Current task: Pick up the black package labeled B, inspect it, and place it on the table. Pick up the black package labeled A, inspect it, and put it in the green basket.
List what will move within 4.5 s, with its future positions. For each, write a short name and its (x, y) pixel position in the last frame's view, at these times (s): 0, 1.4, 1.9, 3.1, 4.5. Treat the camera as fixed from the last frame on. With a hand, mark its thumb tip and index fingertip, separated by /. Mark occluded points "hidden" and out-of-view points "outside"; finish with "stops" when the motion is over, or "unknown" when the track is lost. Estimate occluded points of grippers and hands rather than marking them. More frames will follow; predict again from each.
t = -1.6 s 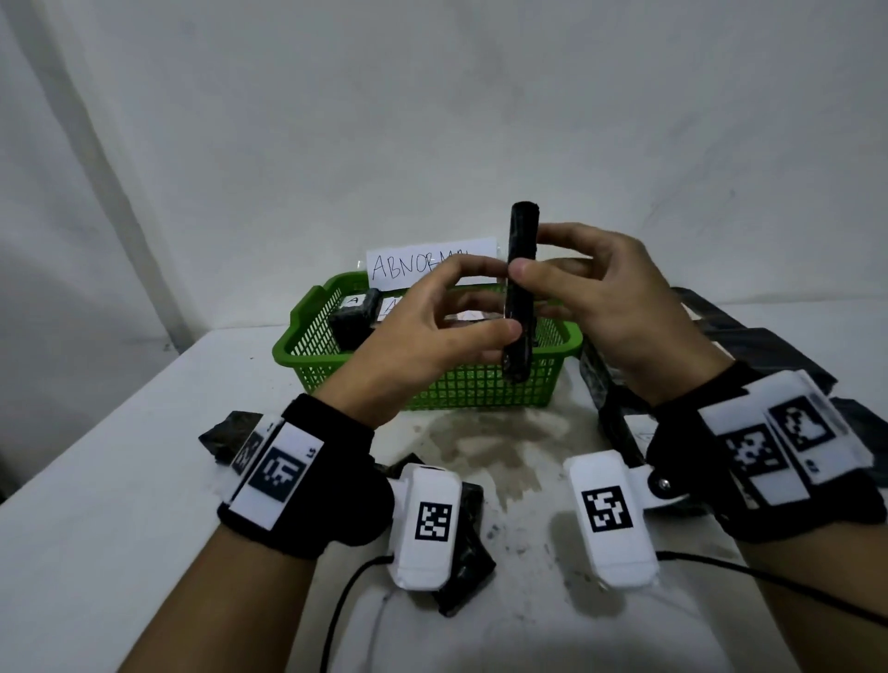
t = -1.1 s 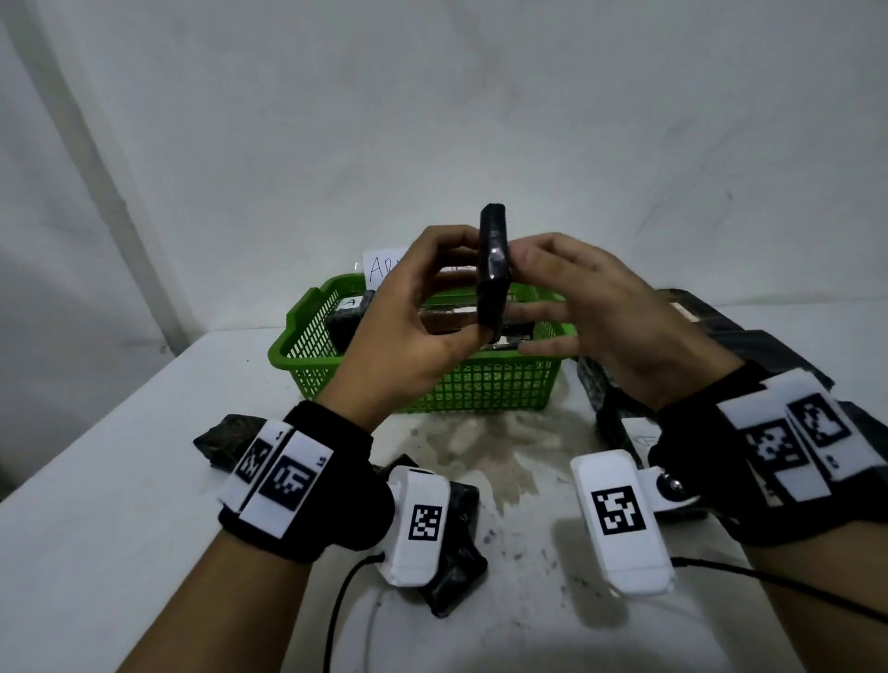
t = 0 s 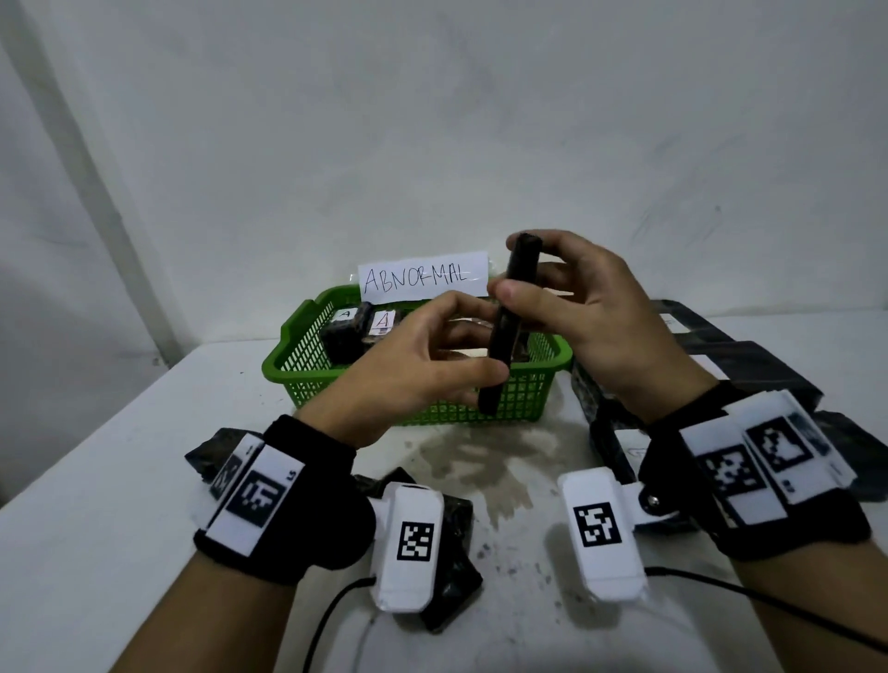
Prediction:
flat black package labeled B: (509, 322) (819, 459) (822, 535) outside hidden
black package with cream A label: (441, 566) (441, 566) (441, 566) (441, 566) (390, 524)
left hand: (501, 369)/(502, 325) (760, 407)/(755, 424) (731, 513)/(715, 465) (830, 526)/(801, 485) (374, 497)/(369, 472)
right hand: (499, 288)/(508, 247) (863, 516)/(841, 427) (875, 588)/(847, 509) outside/(867, 495) (375, 506)/(397, 484)

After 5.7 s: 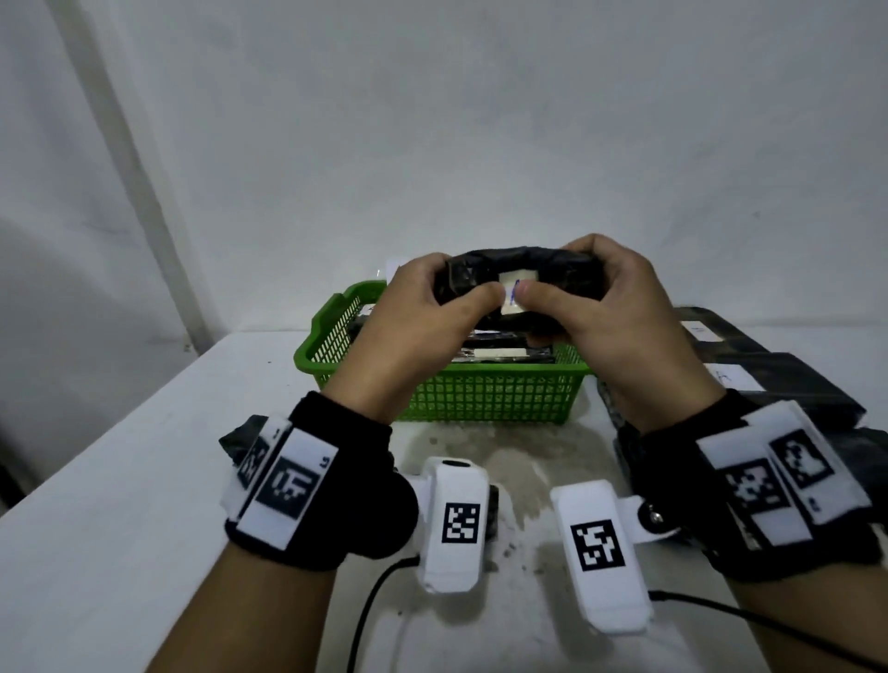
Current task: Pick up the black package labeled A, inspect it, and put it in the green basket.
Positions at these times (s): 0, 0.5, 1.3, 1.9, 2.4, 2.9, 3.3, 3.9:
black package with cream A label: (519, 284) (520, 288) (526, 294) (516, 298) (515, 305) (501, 291) (516, 301) (518, 310)
left hand: (499, 281)/(493, 286) (497, 267)/(499, 267) (496, 278)/(499, 289) (497, 304)/(485, 278) (502, 312)/(490, 290) (499, 297)/(489, 249) (497, 296)/(500, 261) (489, 295)/(490, 295)
right hand: (513, 282)/(540, 270) (534, 261)/(529, 246) (518, 310)/(535, 254) (517, 297)/(532, 277) (524, 305)/(520, 250) (512, 315)/(530, 258) (527, 294)/(532, 265) (524, 307)/(537, 266)

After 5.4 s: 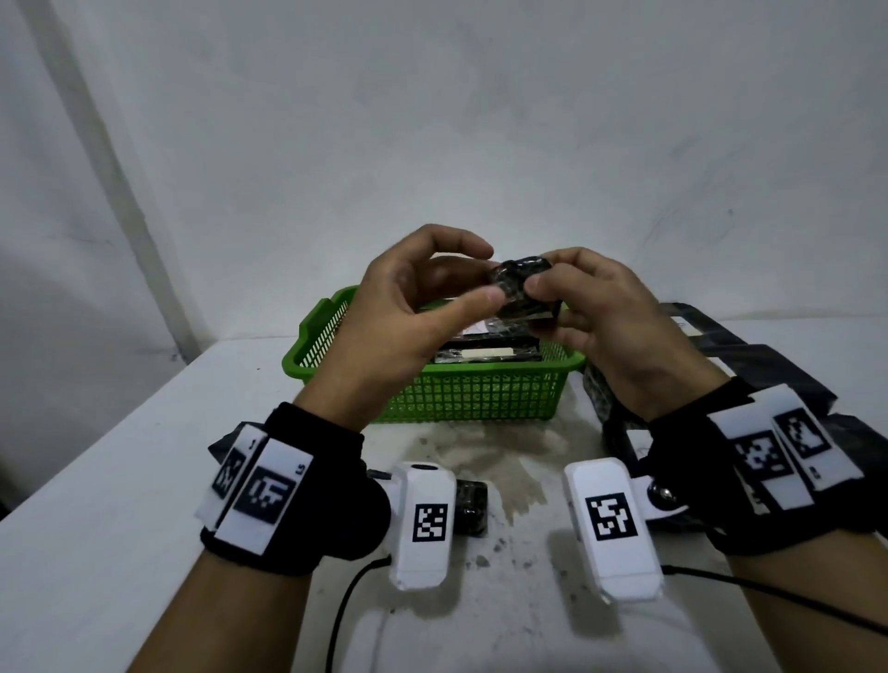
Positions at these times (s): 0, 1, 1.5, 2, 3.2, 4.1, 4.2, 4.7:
black package with cream A label: (524, 289) (530, 285) (531, 276) (514, 295) (645, 352) outside (878, 533) (861, 528)
left hand: (504, 292)/(486, 254) (501, 308)/(506, 279) (496, 303)/(501, 268) (487, 298)/(487, 269) (578, 356)/(586, 332) (850, 572)/(820, 507) (819, 548)/(822, 501) (506, 438)/(482, 423)
right hand: (522, 287)/(528, 270) (524, 274)/(536, 239) (551, 250)/(515, 259) (516, 268)/(525, 221) (694, 313)/(646, 286) outside outside (530, 475)/(551, 452)

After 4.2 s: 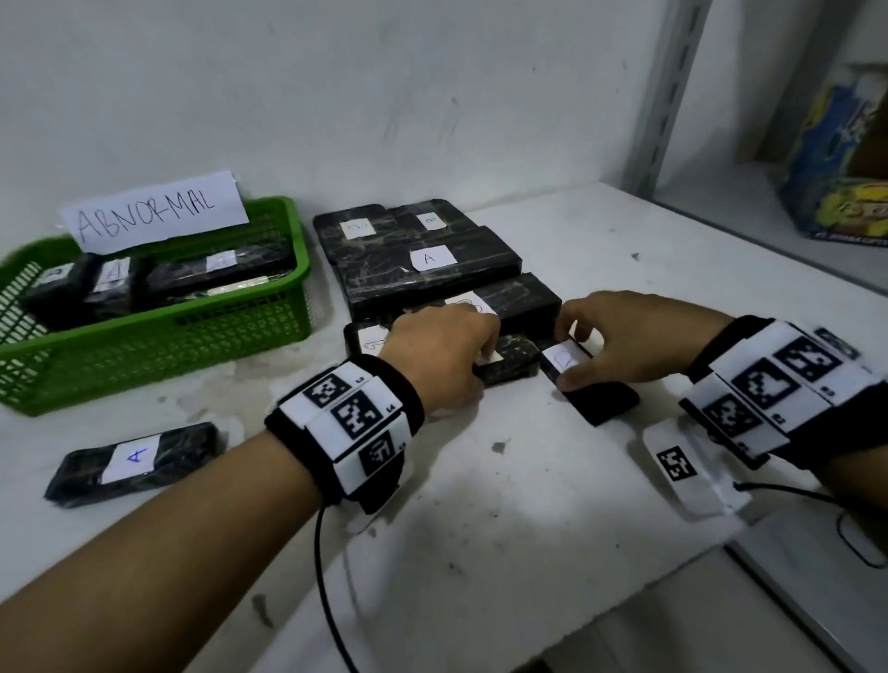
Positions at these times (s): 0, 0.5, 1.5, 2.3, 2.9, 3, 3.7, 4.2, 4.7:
black package with cream A label: (494, 361) (473, 362) (422, 365) stops
slim black package with white A label: (133, 462) (133, 462) (62, 260) (34, 250) (46, 251) (45, 252) (39, 245) (56, 270) (40, 258)
left hand: (486, 382)/(489, 347) (198, 374)/(178, 366) (87, 268)/(76, 263) (69, 241)/(43, 240) (88, 265)/(38, 213) (87, 261)/(45, 213) (87, 262)/(53, 213) (60, 244)/(91, 259) (79, 252)/(94, 242)
right hand: (553, 386)/(557, 346) (220, 403)/(260, 373) (119, 263)/(142, 253) (108, 234)/(122, 227) (141, 266)/(126, 226) (140, 264)/(121, 225) (116, 241)/(116, 200) (118, 250)/(138, 213) (89, 291)/(131, 179)

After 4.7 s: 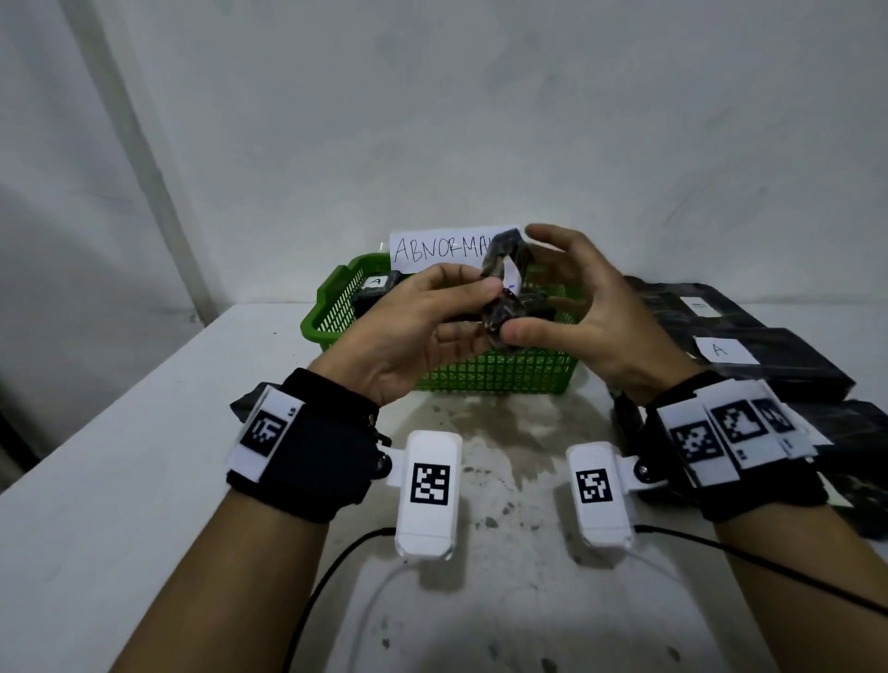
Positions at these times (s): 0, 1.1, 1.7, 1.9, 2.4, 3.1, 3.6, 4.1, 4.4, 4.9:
slim black package with white A label: (511, 290) (518, 282) (520, 295) (506, 284) (489, 290) (411, 323) (411, 349) (417, 340) stops
small black package with cream label: (250, 404) (250, 404) (250, 404) (250, 404) (250, 404) hidden hidden (279, 419) (277, 385) (381, 226)
left hand: (499, 285)/(490, 276) (485, 274)/(506, 259) (506, 329)/(499, 293) (492, 336)/(490, 283) (446, 302)/(468, 278) (355, 273)/(352, 270) (344, 271)/(345, 272) (298, 388)/(279, 382) (304, 360)/(282, 368) (366, 227)/(383, 225)
right hand: (505, 320)/(527, 231) (518, 298)/(543, 233) (512, 291)/(518, 266) (537, 248)/(506, 258) (544, 251)/(538, 219) (405, 317)/(419, 297) (409, 332)/(413, 316) (417, 307)/(424, 306) (404, 303)/(402, 302) (392, 249)/(373, 227)

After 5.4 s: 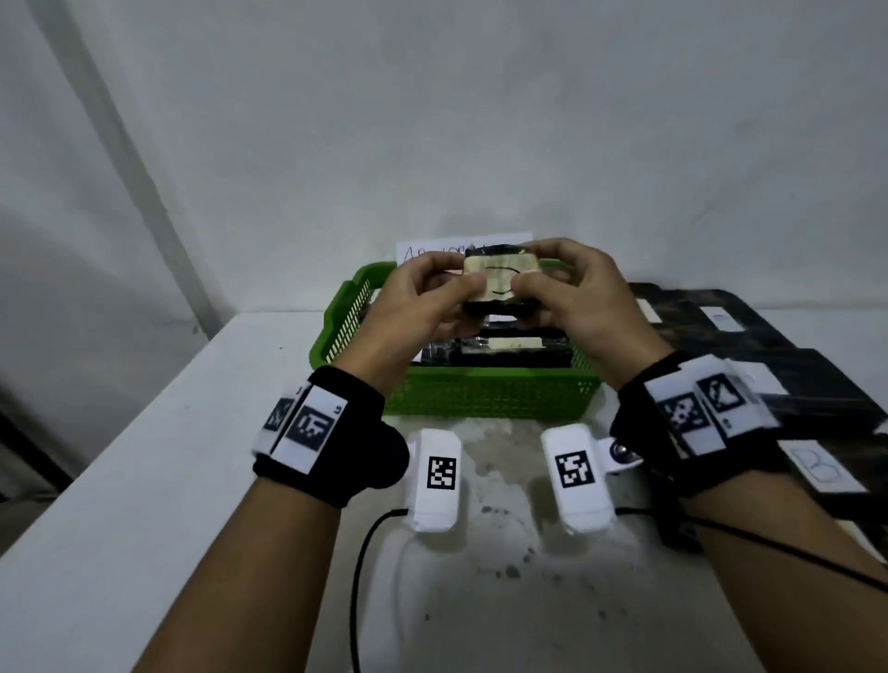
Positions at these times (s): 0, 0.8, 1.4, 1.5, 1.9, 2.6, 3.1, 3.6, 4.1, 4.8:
small black package with cream label: (499, 280) (501, 308) (491, 310) (489, 308) (489, 319) (495, 307) (497, 304) (510, 310) (519, 312) (515, 317)
left hand: (476, 277)/(472, 268) (482, 314)/(480, 294) (483, 322)/(471, 286) (481, 325)/(472, 286) (469, 303)/(482, 286) (488, 325)/(474, 273) (486, 308)/(486, 302) (503, 324)/(490, 289) (495, 326)/(501, 281) (508, 332)/(495, 291)
right hand: (509, 278)/(514, 253) (500, 299)/(508, 279) (493, 308)/(501, 280) (500, 289)/(503, 276) (504, 317)/(503, 299) (503, 291)/(501, 280) (494, 315)/(502, 274) (515, 314)/(509, 276) (520, 302)/(517, 279) (512, 309)/(517, 290)

